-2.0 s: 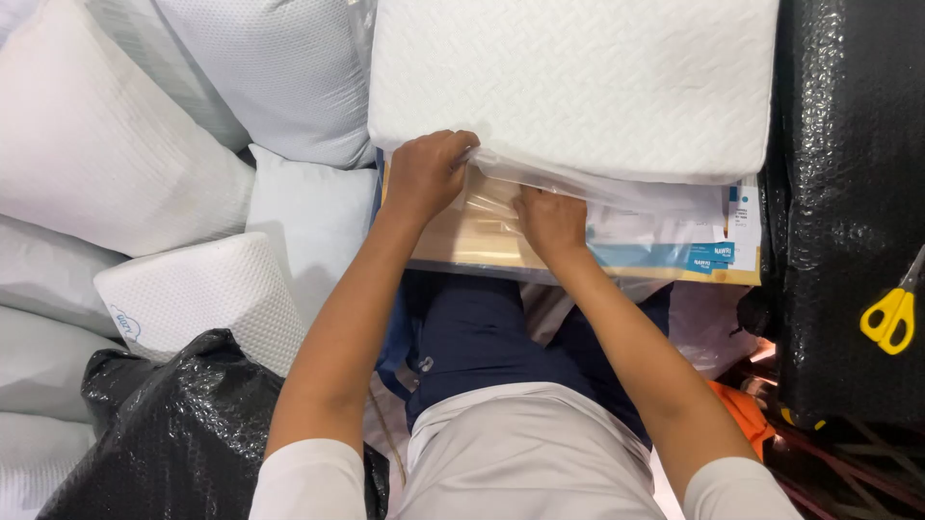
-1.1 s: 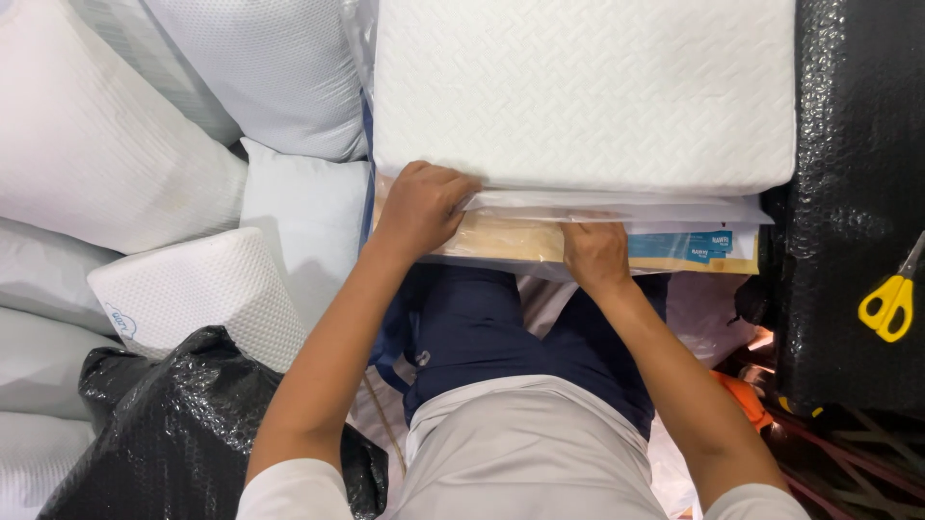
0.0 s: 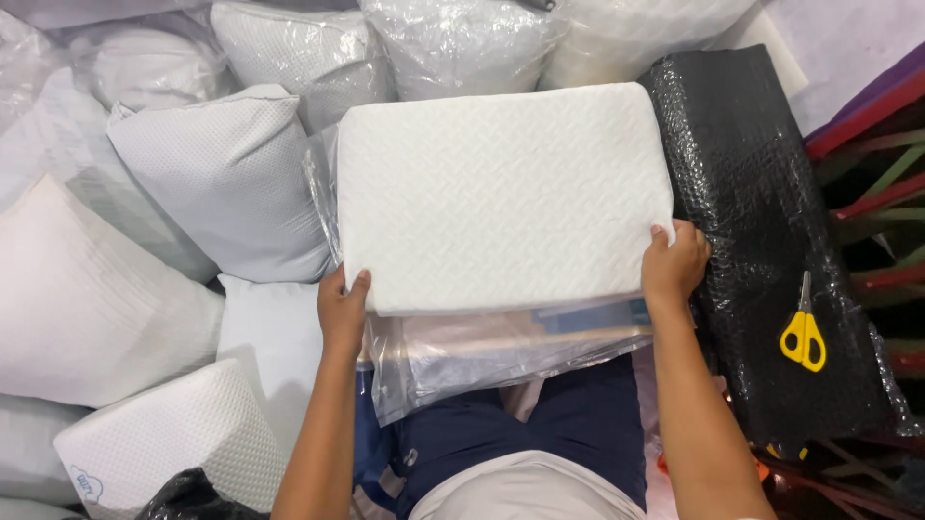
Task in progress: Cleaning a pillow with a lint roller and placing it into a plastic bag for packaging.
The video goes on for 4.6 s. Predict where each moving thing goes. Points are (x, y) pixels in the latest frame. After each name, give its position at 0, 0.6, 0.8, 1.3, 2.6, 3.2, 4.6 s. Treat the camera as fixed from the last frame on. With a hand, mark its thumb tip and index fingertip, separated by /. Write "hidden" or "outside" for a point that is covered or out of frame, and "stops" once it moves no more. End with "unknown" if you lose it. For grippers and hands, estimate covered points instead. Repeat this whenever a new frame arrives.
white quilted contour pillow: (503, 199) (456, 196) (453, 197) (427, 158) (440, 205) (438, 215) (458, 188)
lint roller: hidden outside outside outside (402, 219) (611, 204) (473, 189)
left hand: (369, 269)/(353, 255) (362, 244)/(338, 213) (412, 210)/(398, 183) (412, 214)/(397, 178) (370, 244)/(335, 216) (365, 256)/(330, 232) (365, 260)/(328, 250)
right hand: (658, 228)/(672, 226) (590, 231)/(598, 205) (594, 211)/(593, 209) (539, 14)/outside (427, 262)/(426, 235) (607, 243)/(619, 233) (497, 235)/(497, 218)

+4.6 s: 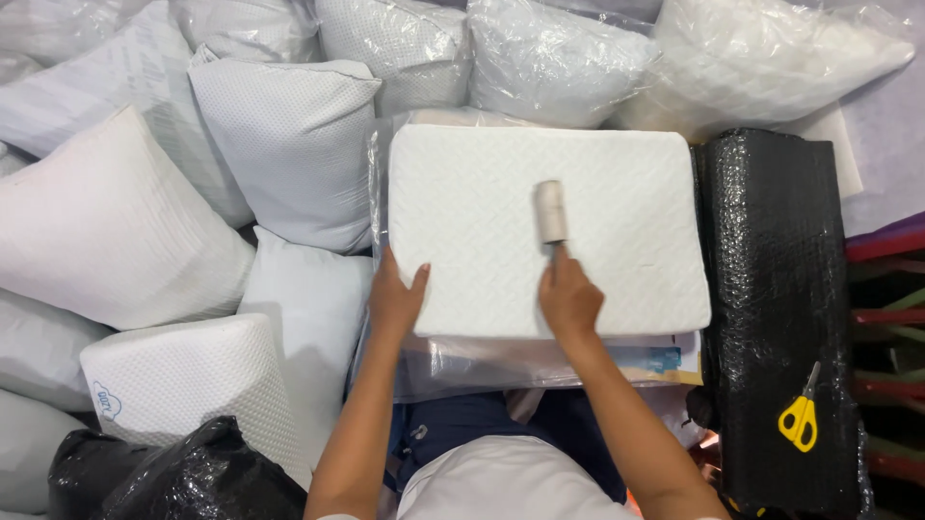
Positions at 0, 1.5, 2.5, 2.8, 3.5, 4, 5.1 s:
lint roller: (552, 228) (661, 179) (686, 199) (535, 171) (671, 183) (431, 249) (450, 322)
left hand: (427, 264)/(390, 244) (422, 271)/(389, 251) (423, 271)/(391, 252) (420, 271)/(389, 252) (422, 270)/(394, 252) (368, 281)/(365, 258) (343, 289)/(377, 257)
right hand: (553, 267)/(557, 253) (642, 217)/(657, 207) (669, 232)/(682, 230) (528, 211)/(534, 193) (654, 219)/(662, 215) (435, 287)/(435, 268) (462, 364)/(459, 341)

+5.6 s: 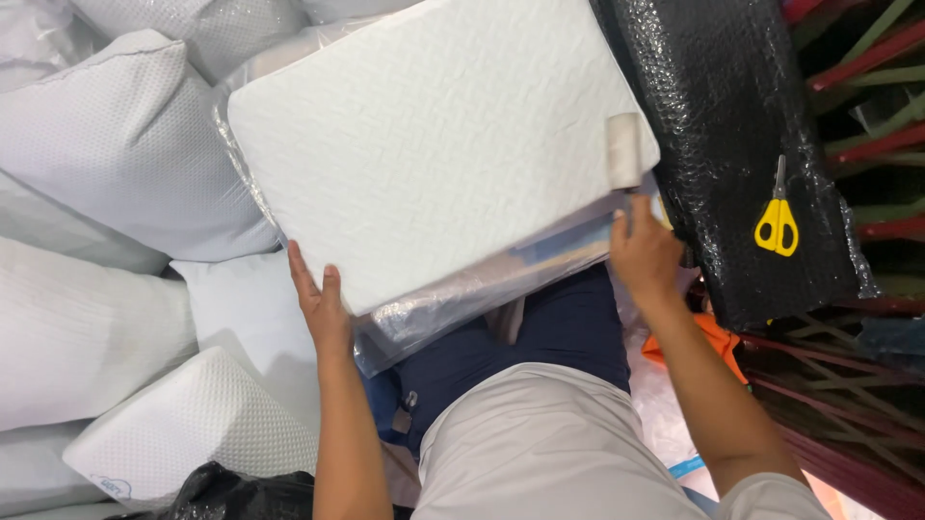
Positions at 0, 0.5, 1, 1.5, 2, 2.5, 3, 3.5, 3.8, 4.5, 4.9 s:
white quilted contour pillow: (441, 144) (439, 137) (431, 136) (440, 139) (446, 152) outside (376, 79) (423, 79) (439, 161) (434, 193) (418, 151)
lint roller: (626, 168) (409, 248) (426, 135) (453, 20) outside outside outside (228, 270) (606, 81) (677, 58) (622, 90)
left hand: (331, 266)/(289, 243) (291, 282)/(284, 250) (329, 264)/(288, 243) (328, 272)/(291, 249) (249, 140)/(241, 150) (77, 104)/outside (237, 220)/(83, 158) (256, 241)/(138, 201) (280, 282)/(169, 246) (304, 313)/(241, 279) (299, 270)/(251, 256)
right hand: (618, 215)/(629, 204) (443, 288)/(432, 264) (445, 181)/(443, 165) (468, 68)/(474, 53) outside outside (638, 53)/(649, 51) (295, 327)/(284, 293) (606, 139)/(619, 123) (644, 127)/(658, 120) (632, 135)/(647, 119)

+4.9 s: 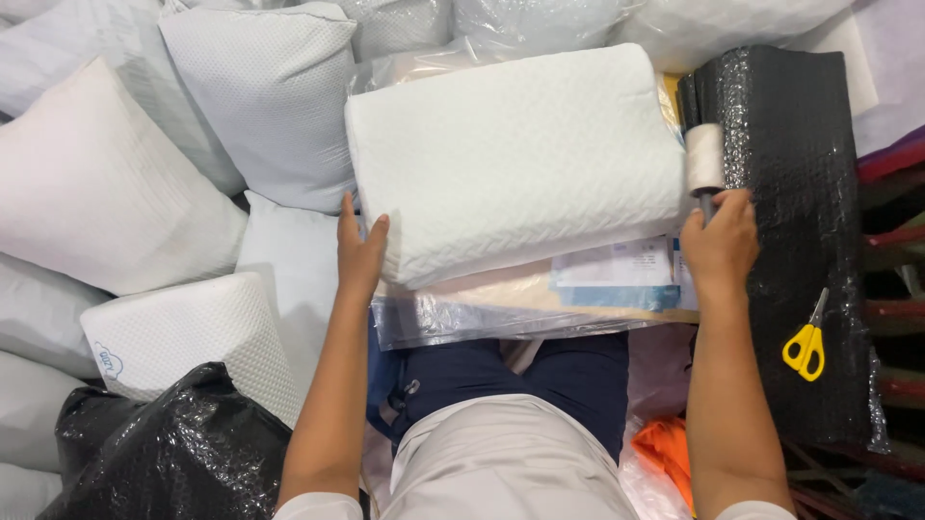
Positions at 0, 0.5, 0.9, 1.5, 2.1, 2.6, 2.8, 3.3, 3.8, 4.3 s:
white quilted contour pillow: (517, 162) (513, 160) (501, 165) (513, 164) (513, 168) (519, 165) (504, 164) (519, 164) (515, 177) (528, 222)
lint roller: (705, 173) (401, 238) (672, 160) (407, 222) (550, 160) (506, 153) (676, 148) (424, 229) (704, 140) (724, 179)
left hand: (381, 218)/(344, 194) (372, 241)/(359, 204) (376, 243)/(363, 205) (375, 246)/(361, 208) (375, 245)/(364, 207) (375, 247)/(365, 209) (377, 246)/(366, 208) (375, 248)/(364, 209) (370, 176)/(346, 170) (386, 203)/(354, 187)
right hand: (702, 214)/(719, 204) (425, 285)/(420, 271) (668, 191)/(672, 189) (433, 255)/(430, 245) (558, 191)/(558, 183) (522, 191)/(517, 175) (673, 175)/(678, 173) (450, 260)/(444, 247) (676, 170)/(703, 172) (711, 227)/(729, 215)

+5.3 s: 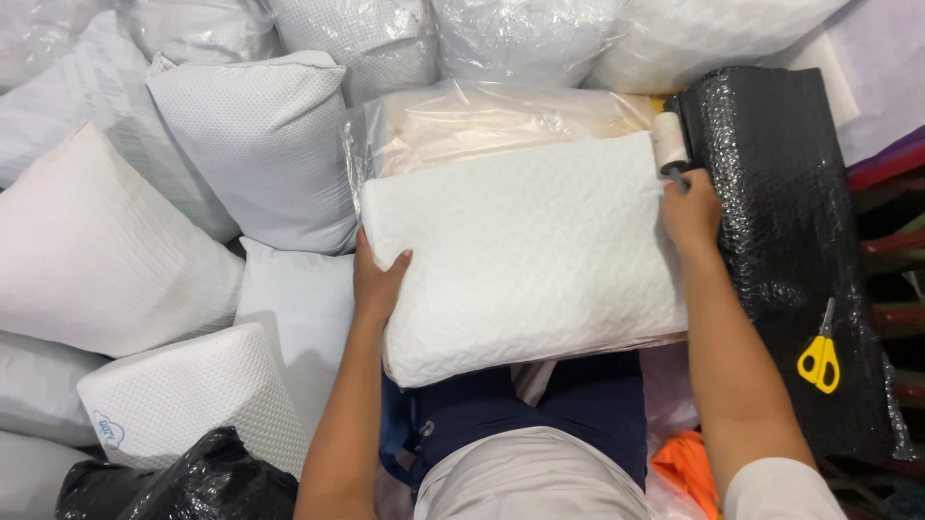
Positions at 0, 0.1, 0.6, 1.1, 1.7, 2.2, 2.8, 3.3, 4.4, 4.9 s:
white quilted contour pillow: (523, 257) (530, 257) (537, 246) (545, 124) (520, 182) (550, 170) (533, 197) (519, 212) (520, 220) (519, 229)
lint roller: (672, 155) (692, 149) (736, 112) (802, 84) (737, 202) (405, 266) (737, 256) (489, 267) (453, 164) (639, 146)
left hand: (410, 246)/(360, 221) (404, 238)/(363, 219) (387, 198)/(367, 202) (342, 207)/(281, 150) (316, 210)/(313, 210) (347, 227)/(350, 231) (380, 284)/(380, 281) (408, 293)/(368, 275) (421, 275)/(408, 239) (420, 272)/(407, 234)
right hand: (669, 183)/(679, 179) (683, 180)/(699, 176) (698, 170)/(714, 171) (731, 153)/(752, 131) (682, 238)/(679, 243) (436, 314)/(440, 290) (705, 293)/(725, 288) (511, 311)/(511, 289) (487, 210)/(472, 174) (631, 179)/(636, 171)

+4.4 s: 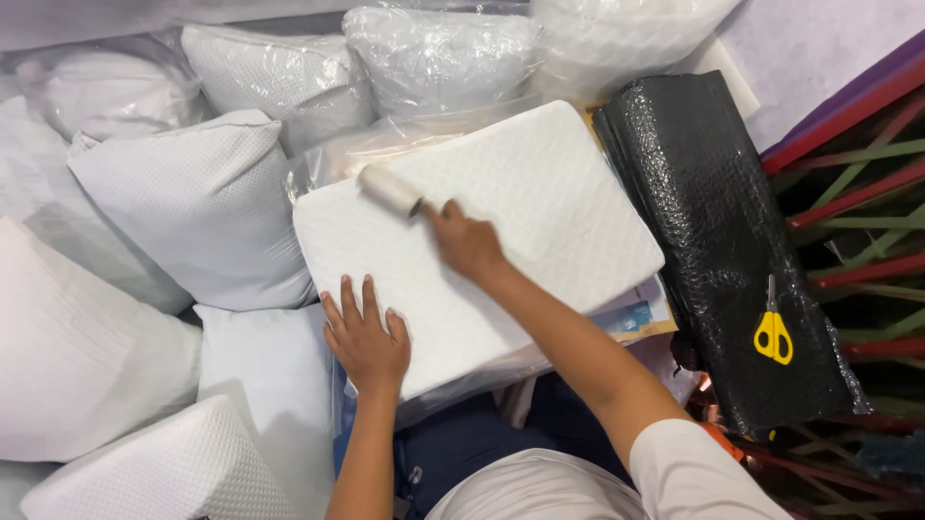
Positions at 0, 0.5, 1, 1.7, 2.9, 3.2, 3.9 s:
white quilted contour pillow: (477, 246) (478, 254) (491, 248) (487, 242) (489, 241) (488, 247) (494, 257)
lint roller: (405, 198) (578, 157) (481, 269) (489, 292) outside stops
left hand: (388, 315)/(369, 281) (386, 312)/(366, 277) (385, 312)/(366, 277) (387, 257)/(367, 233) (386, 268)/(369, 237) (388, 270)/(378, 240) (408, 328)/(385, 297)
right hand: (444, 239)/(423, 207) (575, 190)/(579, 181) (510, 301)/(500, 275) (519, 331)/(510, 310) (519, 184)/(512, 155) (581, 234)/(603, 213) (637, 284)/(651, 267)

